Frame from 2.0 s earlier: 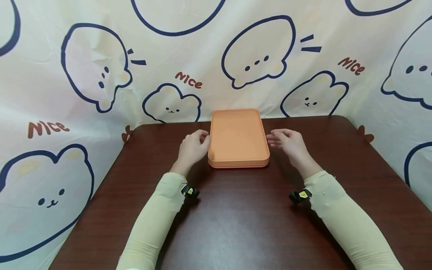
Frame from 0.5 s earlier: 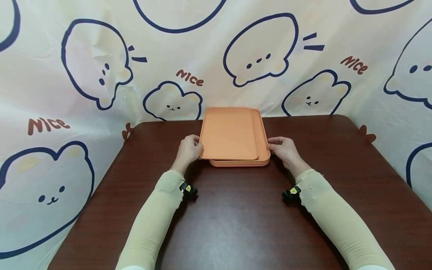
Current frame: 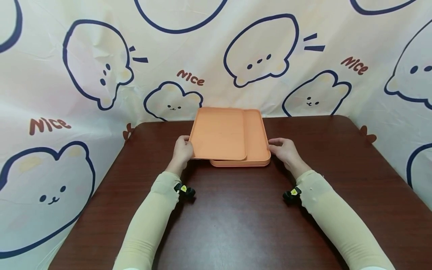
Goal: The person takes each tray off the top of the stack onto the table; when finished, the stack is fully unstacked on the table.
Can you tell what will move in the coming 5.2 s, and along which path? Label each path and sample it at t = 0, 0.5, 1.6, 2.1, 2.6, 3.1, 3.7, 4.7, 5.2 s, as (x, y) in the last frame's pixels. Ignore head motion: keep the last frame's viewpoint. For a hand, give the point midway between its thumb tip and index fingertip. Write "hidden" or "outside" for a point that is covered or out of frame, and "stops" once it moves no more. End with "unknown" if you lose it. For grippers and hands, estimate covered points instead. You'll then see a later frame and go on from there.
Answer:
orange plastic tray: (219, 133) (209, 134) (173, 135) (164, 140) stops
left hand: (185, 139) (175, 137) (141, 144) (131, 150) (128, 151) (129, 152) (130, 153) (194, 140) (207, 143)

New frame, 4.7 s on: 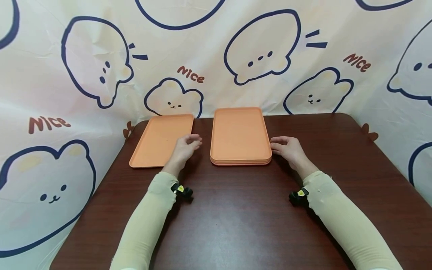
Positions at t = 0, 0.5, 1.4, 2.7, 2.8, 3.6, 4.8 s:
orange plastic tray: (240, 133) (240, 133) (238, 134) (214, 135) (214, 135) (214, 134) (218, 135)
coral red plastic tray: hidden hidden (237, 164) (213, 165) (213, 166) hidden hidden
left hand: (195, 138) (208, 141) (205, 143) (181, 143) stops
right hand: (266, 142) (266, 143) (262, 145) (236, 146) (236, 146) (237, 140) (242, 140)

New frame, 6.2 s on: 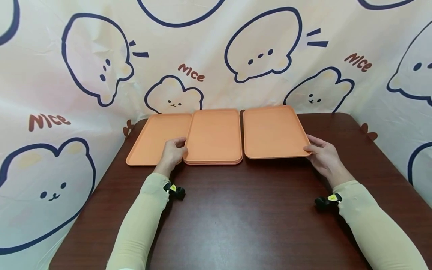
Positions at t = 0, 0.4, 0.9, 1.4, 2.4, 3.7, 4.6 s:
right hand: (298, 140) (300, 143) (295, 144) (293, 147) (254, 141) (234, 147) (239, 142)

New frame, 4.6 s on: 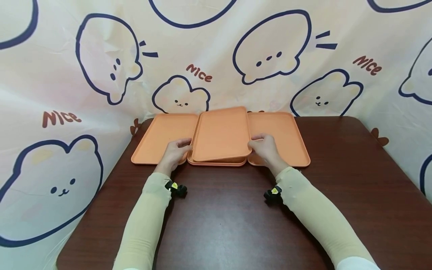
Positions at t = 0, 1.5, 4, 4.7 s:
orange plastic tray: (221, 134) (245, 135) hidden (332, 139)
right hand: (245, 143) (270, 145) unknown

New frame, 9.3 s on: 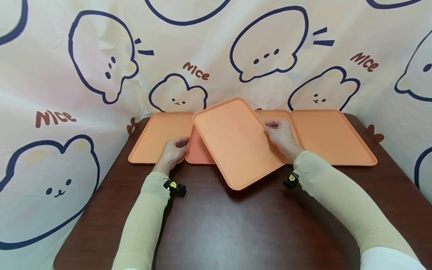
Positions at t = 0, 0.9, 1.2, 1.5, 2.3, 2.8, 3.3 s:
orange plastic tray: (238, 143) (244, 165) (245, 173) (246, 184) (252, 197) (252, 199) (254, 200)
right hand: (259, 126) (253, 136) (249, 141) (246, 149) (243, 163) stops

